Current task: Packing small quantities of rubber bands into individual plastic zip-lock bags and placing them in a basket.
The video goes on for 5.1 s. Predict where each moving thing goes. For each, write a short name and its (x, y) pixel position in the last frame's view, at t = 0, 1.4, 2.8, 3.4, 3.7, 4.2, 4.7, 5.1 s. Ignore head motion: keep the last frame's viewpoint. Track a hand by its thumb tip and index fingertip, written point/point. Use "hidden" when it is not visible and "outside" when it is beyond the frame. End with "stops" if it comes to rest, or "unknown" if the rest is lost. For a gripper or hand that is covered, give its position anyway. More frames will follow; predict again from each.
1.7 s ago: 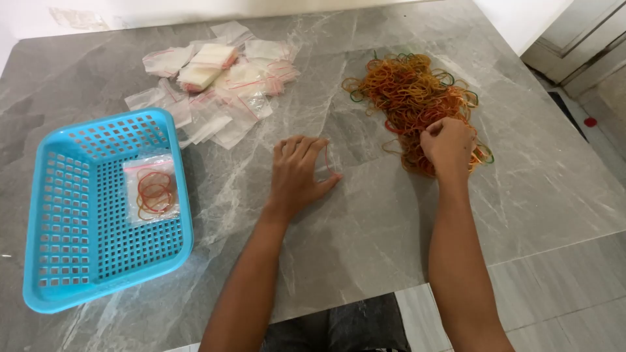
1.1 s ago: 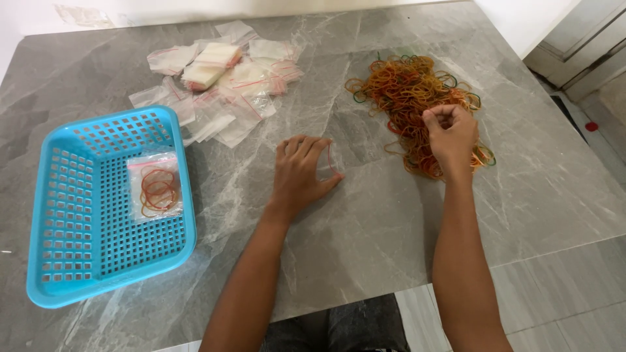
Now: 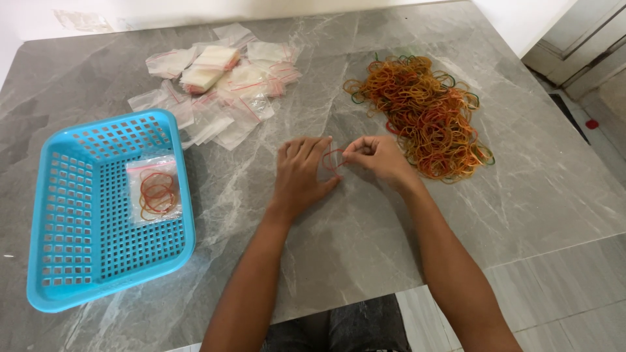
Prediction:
yellow rubber band: hidden hidden hidden hidden (401, 142) (354, 154) (345, 155) (340, 159)
right hand: (341, 157)/(345, 156) (377, 137)/(380, 134) (375, 133)/(375, 131) (411, 135)/(414, 139) (401, 128)/(403, 131) (356, 147)/(358, 146) (352, 147)/(352, 148) (345, 150)/(348, 149)

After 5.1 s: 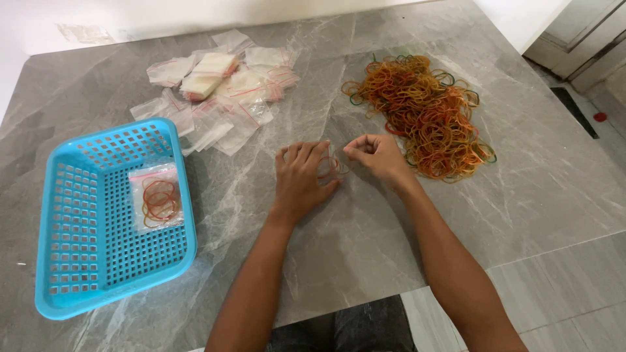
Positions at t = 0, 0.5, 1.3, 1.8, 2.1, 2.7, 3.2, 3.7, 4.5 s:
dark green rubber band: hidden hidden hidden hidden hidden (409, 140) (396, 142) (392, 138) (344, 161)
right hand: (344, 152)/(346, 150) (336, 159)/(340, 146) (425, 135)/(433, 133) (420, 138)/(423, 135) (421, 126)/(424, 124) (410, 125)/(413, 125) (398, 138)/(403, 133) (393, 127)/(392, 128) (346, 154)/(349, 150)

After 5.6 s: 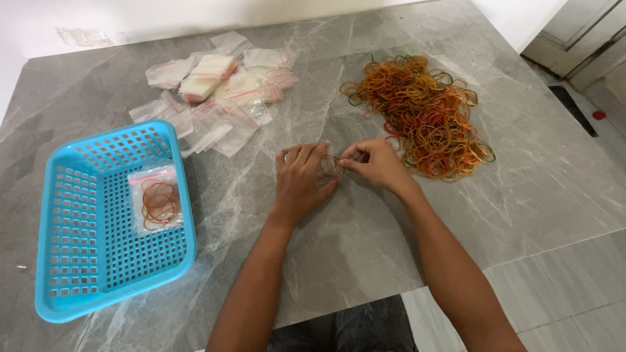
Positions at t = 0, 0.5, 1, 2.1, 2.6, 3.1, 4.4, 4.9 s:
red rubber band: (392, 143) (387, 143) (386, 146) (376, 149) (354, 153) (348, 168) (327, 161) hidden
left hand: (339, 179)/(328, 144) (338, 183)/(329, 144) (339, 184)/(330, 145) (342, 186)/(330, 145) (340, 183)/(330, 144) (342, 185)/(335, 146) (339, 174)/(323, 139) (334, 162)/(310, 132)
right hand: (339, 164)/(341, 161) (395, 136)/(392, 132) (393, 140)/(394, 136) (385, 144)/(386, 149) (364, 150)/(359, 151) (350, 164)/(349, 165) (338, 156)/(332, 149) (324, 167)/(328, 149)

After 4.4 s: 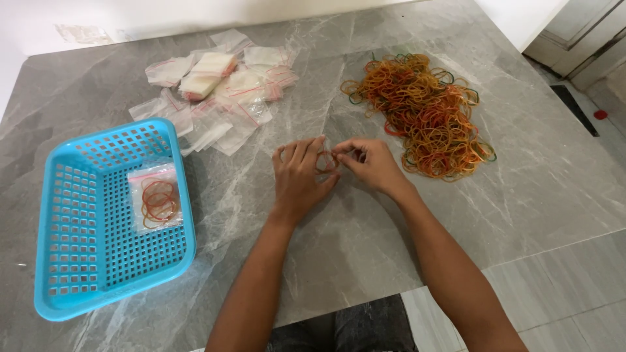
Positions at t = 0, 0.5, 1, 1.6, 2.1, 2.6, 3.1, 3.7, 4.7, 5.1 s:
clear zip-lock bag: (322, 161) (314, 159) (326, 165) (333, 172) (334, 176) (337, 180) (331, 184) (325, 181) (321, 176) (296, 174)
left hand: (339, 175)/(323, 139) (334, 162)/(310, 132) (329, 156)/(316, 137) (321, 152)/(319, 148) (328, 155)/(326, 152) (331, 158)/(331, 157) (327, 158)/(327, 159) (315, 153)/(317, 155) (308, 148)/(309, 147) (263, 143)/(274, 145)
right hand: (338, 157)/(332, 149) (324, 167)/(328, 149) (340, 150)/(335, 148) (343, 155)/(344, 156) (337, 160)/(340, 149) (332, 163)/(335, 142) (331, 163)/(335, 145) (336, 167)/(340, 155) (331, 159)/(332, 160) (316, 155)/(315, 156)

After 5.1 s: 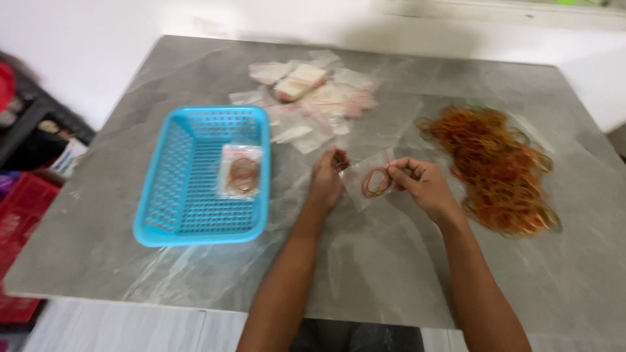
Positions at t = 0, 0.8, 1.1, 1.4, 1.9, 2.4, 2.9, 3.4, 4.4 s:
clear zip-lock bag: (370, 180) (240, 173) stops
clear zip-lock bag: hidden hidden hidden hidden (342, 125) (361, 145) (380, 179) (386, 183) (391, 182)
left hand: (334, 148)/(343, 153) (340, 162)/(347, 166) (358, 154)/(362, 161) (357, 154)/(363, 160) (347, 152)/(352, 156) (368, 163)/(353, 155) (394, 201)/(386, 160) (397, 197)/(395, 160) (404, 202)/(397, 160)
right hand: (389, 169)/(387, 170) (250, 151)/(246, 149) (254, 149)/(253, 143) (328, 112)/(337, 110) (333, 133)/(341, 130) (364, 149)/(372, 147) (384, 188)/(390, 189) (391, 182)/(393, 183) (400, 186)/(402, 183)

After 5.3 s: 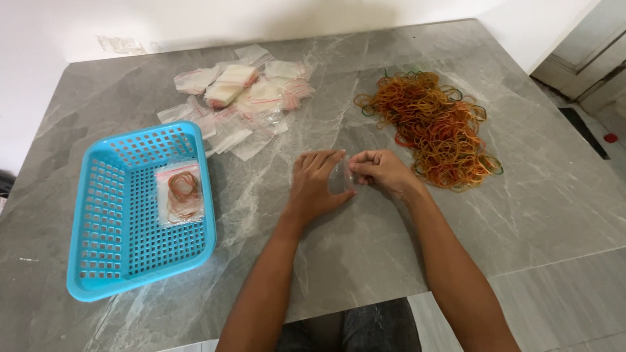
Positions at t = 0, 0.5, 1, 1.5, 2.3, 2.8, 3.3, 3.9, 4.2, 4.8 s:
yellow rubber band: hidden hidden hidden hidden hidden (441, 144) (368, 165) (356, 169) (353, 175) (358, 178)
right hand: (350, 167)/(349, 164) (351, 174)/(354, 167) (347, 178)/(341, 175) (347, 176)/(346, 174) (450, 158)/(451, 162) (448, 132)/(453, 129) (368, 156)/(371, 153) (360, 163)/(359, 159) (354, 171)/(361, 161) (362, 174)/(366, 175)

